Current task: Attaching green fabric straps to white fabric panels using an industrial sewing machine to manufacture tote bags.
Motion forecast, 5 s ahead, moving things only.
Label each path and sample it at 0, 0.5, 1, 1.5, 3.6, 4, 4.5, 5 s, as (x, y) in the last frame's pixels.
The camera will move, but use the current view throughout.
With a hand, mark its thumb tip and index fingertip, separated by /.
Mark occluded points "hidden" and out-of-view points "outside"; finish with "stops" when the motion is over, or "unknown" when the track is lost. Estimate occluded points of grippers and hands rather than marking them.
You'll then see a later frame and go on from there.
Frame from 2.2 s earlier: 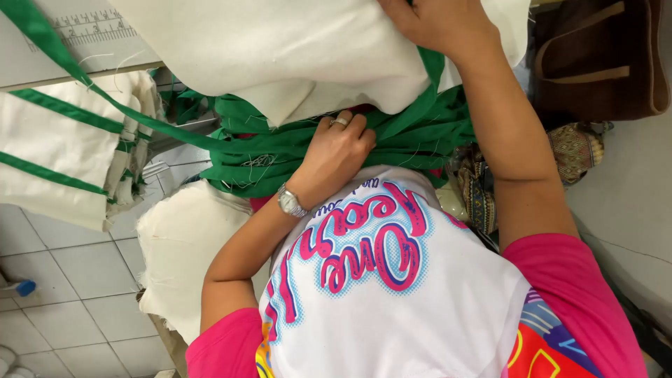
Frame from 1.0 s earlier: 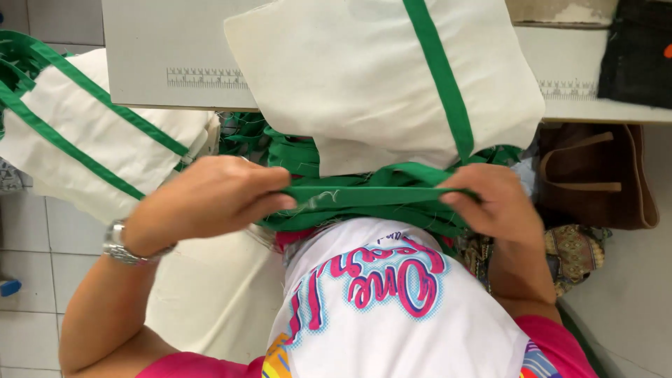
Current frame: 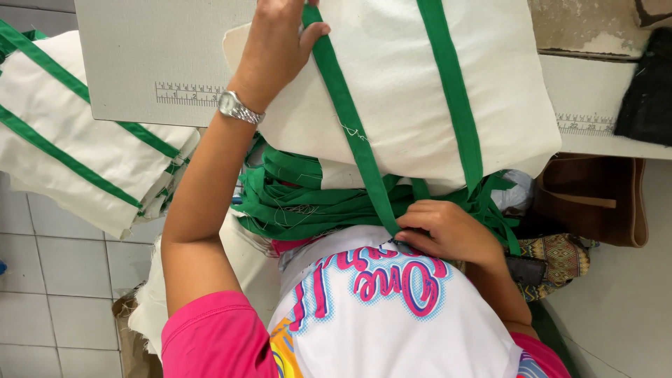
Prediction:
white fabric panel: (394, 84) (392, 86) (402, 100) (431, 91) (444, 79) (439, 74) (442, 77) (447, 69)
green fabric strap: (370, 176) (370, 175) (363, 164) (396, 155) (409, 143) (403, 142) stops
left hand: (326, 28)/(311, 1) (342, 63)/(318, 25) (369, 60)/(356, 16) (421, 45)/outside (420, 29)/outside (415, 30)/outside (419, 26)/outside (422, 25)/outside
right hand: (401, 237)/(403, 231) (535, 40)/(534, 22) (446, 71)/(456, 24) (417, 45)/outside unknown

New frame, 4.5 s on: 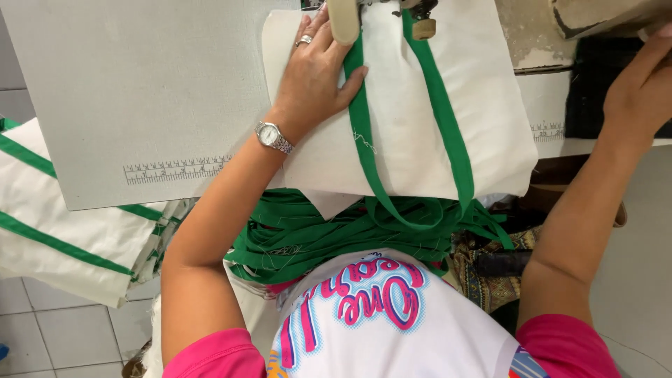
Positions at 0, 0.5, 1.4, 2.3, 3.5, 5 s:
white fabric panel: (399, 103) (402, 96) (405, 99) (422, 110) (409, 160) (403, 179)
green fabric strap: (371, 173) (373, 168) (376, 165) (380, 171) (440, 188) (377, 226)
large black scissors: hidden hidden (540, 45) hidden (627, 99) (627, 99)
left hand: (366, 64)/(358, 24) (369, 62)/(362, 11) (410, 92)/(419, 44) (358, 83)/(371, 78) (365, 181)/(362, 153) (359, 263)/(355, 263)

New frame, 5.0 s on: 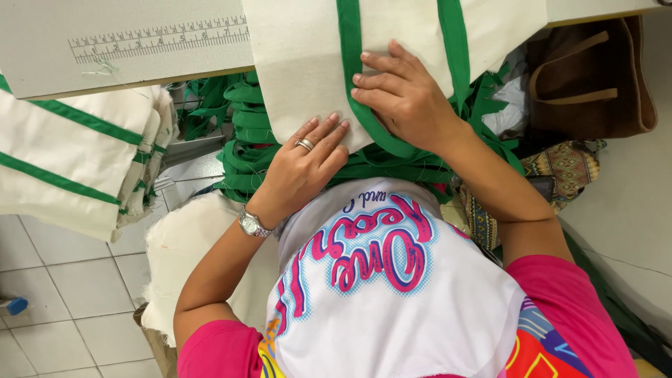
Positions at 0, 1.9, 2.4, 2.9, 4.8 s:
white fabric panel: (388, 42) outside outside outside outside
green fabric strap: (362, 110) outside (363, 22) (356, 25) (324, 0)
right hand: (362, 98)/(354, 93) outside (375, 16)/outside (366, 28)/(351, 10) unknown

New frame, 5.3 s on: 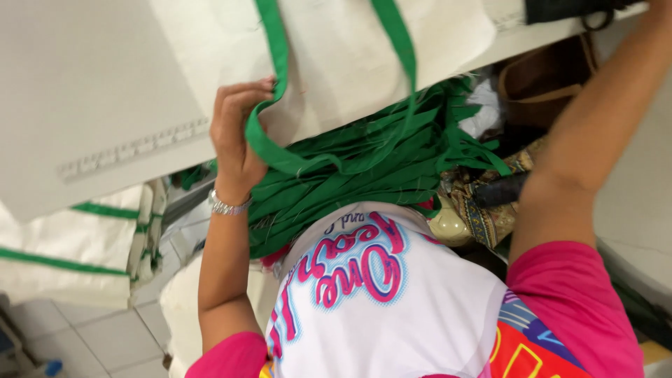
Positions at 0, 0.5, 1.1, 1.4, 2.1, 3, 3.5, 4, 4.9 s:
white fabric panel: (326, 50) (326, 54) (324, 50) (325, 47) (312, 24) outside outside outside (137, 7)
green fabric strap: (257, 126) (305, 129) (308, 134) (310, 135) (299, 119) (280, 45) (271, 23) (310, 9) outside
small orange marking chalk: hidden hidden hidden hidden hidden outside hidden hidden (354, 77)
left hand: (257, 116)/(270, 96) (294, 133)/(302, 110) (294, 134)/(300, 111) (294, 134)/(302, 110) (289, 86)/(274, 59) outside unknown

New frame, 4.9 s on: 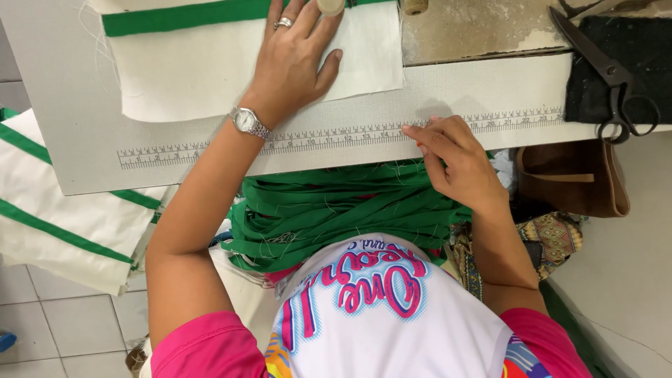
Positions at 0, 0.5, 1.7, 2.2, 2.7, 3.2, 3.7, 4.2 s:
white fabric panel: (252, 47) (251, 50) (306, 97) (304, 98) (308, 91) (313, 75) (314, 64) (312, 85)
green fabric strap: (200, 15) (196, 17) (353, 143) (355, 131) (358, 130) (357, 105) (355, 77) (349, 86)
large black scissors: (614, 73) (614, 73) (614, 73) (614, 73) (614, 73) (614, 73) (614, 73) (594, 63)
small orange marking chalk: (419, 144) (415, 155) (417, 151) (418, 162) (429, 136) (439, 109) (450, 81) hidden
left hand: (338, 48)/(342, 6) (339, 47)/(341, 4) (358, 105)/(361, 77) (348, 118)/(352, 87) (347, 116)/(352, 106) (358, 132)/(356, 92) (357, 86)/(352, 41) (316, 137)/(310, 135)
right hand: (430, 141)/(407, 132) (423, 151)/(403, 141) (424, 147)/(405, 137) (430, 159)/(409, 150) (400, 181)/(381, 173) (391, 155)/(372, 144) (451, 85)/(444, 66) (619, 46)/(626, 26)

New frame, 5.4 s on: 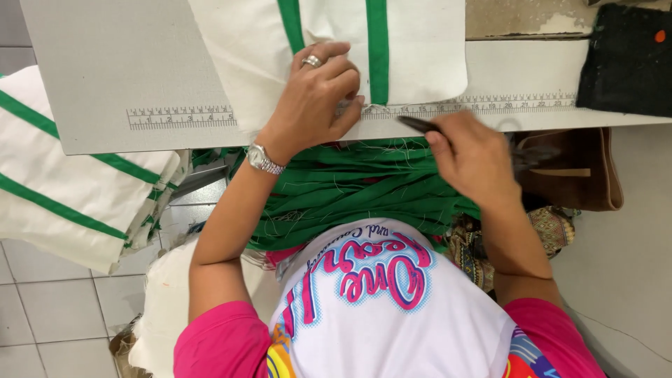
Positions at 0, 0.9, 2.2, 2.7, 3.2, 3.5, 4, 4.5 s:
white fabric panel: (336, 44) outside hidden hidden hidden hidden (230, 6) hidden
green fabric strap: (378, 53) (378, 6) hidden hidden hidden hidden hidden hidden
large black scissors: (478, 142) (462, 69) (612, 40) hidden hidden hidden (664, 64) (664, 64)
white fabric panel: (168, 294) (168, 294) (168, 294) (179, 325) outside (251, 372) (502, 293) (392, 137)
left hand: (360, 99)/(348, 99) (355, 69)/(374, 42) (369, 196)/(368, 188) (238, 250)/(218, 244) (204, 276)/(204, 277) (409, 265)/(399, 252) (404, 213)/(393, 207) unknown
right hand: (433, 135)/(434, 126) (384, 95)/(387, 51) (611, 37)/(626, 13) unknown

